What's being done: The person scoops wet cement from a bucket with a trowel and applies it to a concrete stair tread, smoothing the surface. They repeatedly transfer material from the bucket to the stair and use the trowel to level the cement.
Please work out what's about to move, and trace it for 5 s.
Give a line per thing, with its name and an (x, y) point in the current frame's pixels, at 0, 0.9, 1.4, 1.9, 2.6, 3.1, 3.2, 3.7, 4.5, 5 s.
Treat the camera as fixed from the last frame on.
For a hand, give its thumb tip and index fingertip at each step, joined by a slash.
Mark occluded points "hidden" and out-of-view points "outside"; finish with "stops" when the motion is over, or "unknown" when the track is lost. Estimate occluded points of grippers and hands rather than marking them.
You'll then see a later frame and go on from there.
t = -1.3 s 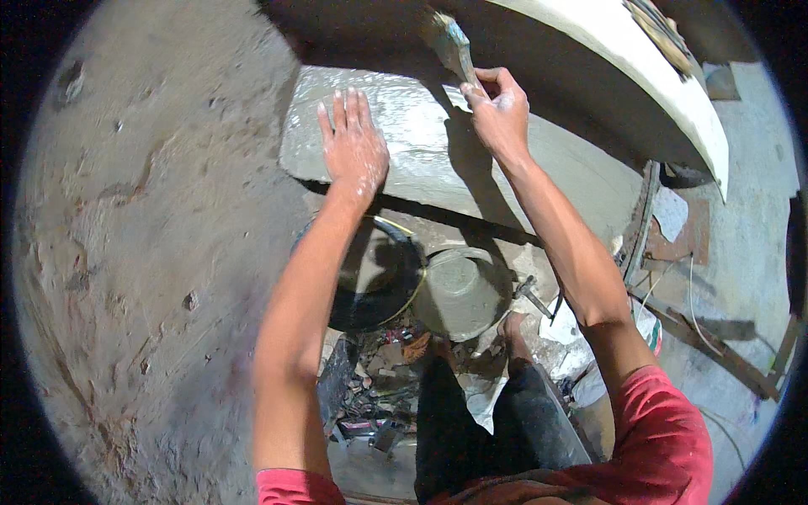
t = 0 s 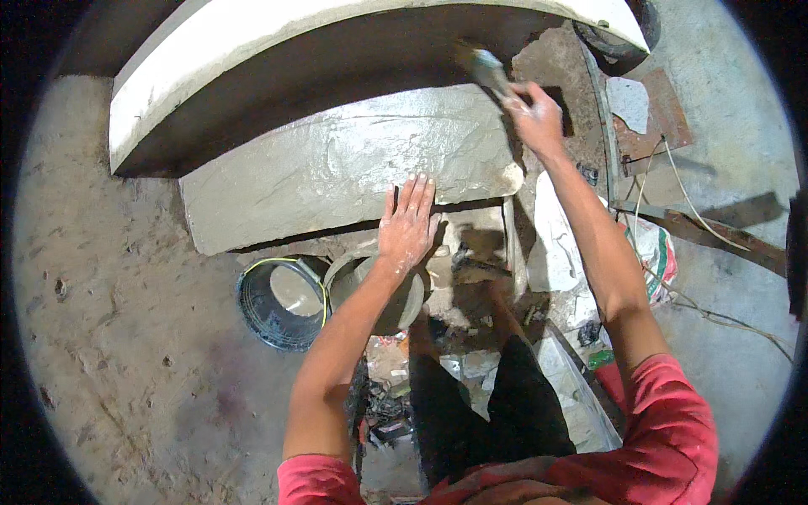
paintbrush with blue band: (489, 71) (578, 232) (439, 302) (388, 305) (425, 289) (429, 296) (427, 299) (412, 313) (397, 305) (400, 306)
black bucket with yellow handle: (284, 303) (284, 303) (284, 303) (292, 298) (278, 304) (255, 366) (261, 377) (306, 390) (291, 391) (276, 402)
left hand: (437, 217)/(431, 181) (444, 302)/(424, 280) (317, 294)/(295, 293) (318, 292)/(312, 291) (321, 334)/(325, 331) (298, 388)/(305, 394) (301, 397)/(310, 404) (327, 396)/(319, 397) (325, 382)/(278, 369) (317, 385)/(267, 370)
right hand: (510, 101)/(515, 90) (582, 259)/(585, 262) (467, 332)/(473, 326) (419, 336)/(417, 329) (453, 318)/(453, 312) (461, 320)/(461, 313) (460, 321)/(461, 313) (444, 331)/(444, 319) (425, 332)/(429, 315) (422, 331)/(426, 317)

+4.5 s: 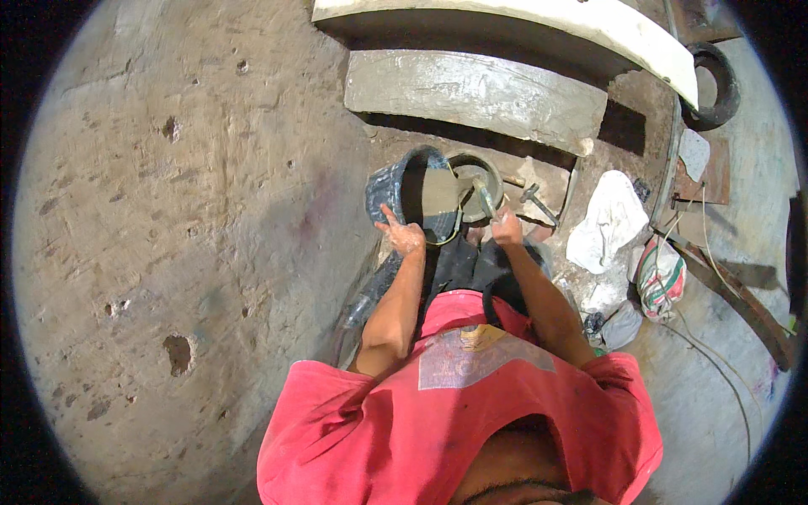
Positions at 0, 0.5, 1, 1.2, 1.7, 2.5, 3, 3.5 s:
black bucket with yellow handle: (414, 196) (411, 189) (402, 184) (399, 182) (389, 178) (324, 252) (316, 302) (312, 336)
left hand: (408, 228)/(378, 204) (405, 224)/(377, 196) (398, 223)/(371, 191) (395, 222)/(368, 190) (375, 223)/(351, 206) (354, 281)/(319, 276) (351, 315)/(311, 309) (348, 331)/(309, 337)
right hand: (493, 222)/(500, 213) (491, 222)/(497, 214) (491, 220)/(496, 214) (491, 221)/(496, 213) (484, 205)/(490, 205) (538, 224)/(542, 216) (588, 219)/(592, 210) (631, 260)/(630, 266)

